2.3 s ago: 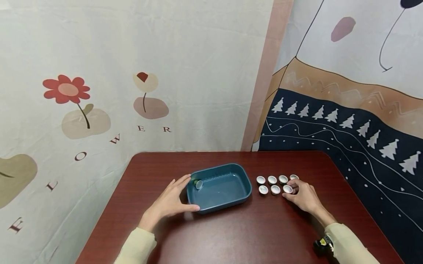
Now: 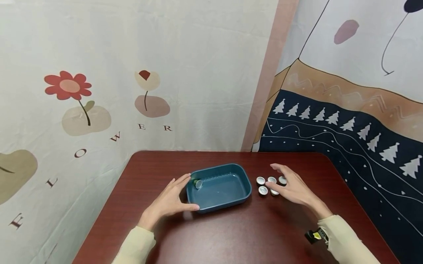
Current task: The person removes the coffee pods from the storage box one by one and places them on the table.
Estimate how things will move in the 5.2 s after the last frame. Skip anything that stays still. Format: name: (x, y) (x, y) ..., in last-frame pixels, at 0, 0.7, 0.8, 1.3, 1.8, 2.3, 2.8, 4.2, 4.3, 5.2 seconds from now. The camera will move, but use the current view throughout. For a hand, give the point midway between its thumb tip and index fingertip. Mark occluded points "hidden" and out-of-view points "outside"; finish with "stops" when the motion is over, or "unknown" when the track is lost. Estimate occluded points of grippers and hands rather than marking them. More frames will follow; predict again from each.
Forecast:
green coffee pod with white lid: (198, 184) (198, 184) (198, 184) (198, 184) (198, 184) (198, 184) (199, 187) (210, 185) (212, 185) (226, 180)
right hand: (264, 174) (225, 174) (220, 176) (203, 182) (195, 184) (190, 186) (190, 190) (200, 186) (203, 185) (218, 179)

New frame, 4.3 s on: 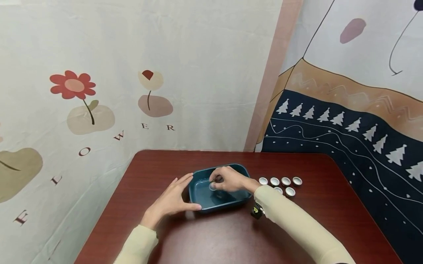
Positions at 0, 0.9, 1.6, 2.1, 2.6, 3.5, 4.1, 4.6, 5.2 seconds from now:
green coffee pod with white lid: (213, 185) (228, 180) (251, 179) (267, 176) (283, 178) (306, 183) (306, 190) (303, 192) (302, 192)
right hand: (205, 185) (220, 179) (242, 177) (259, 176) (275, 178) (296, 184) (297, 192) (295, 194) (294, 194)

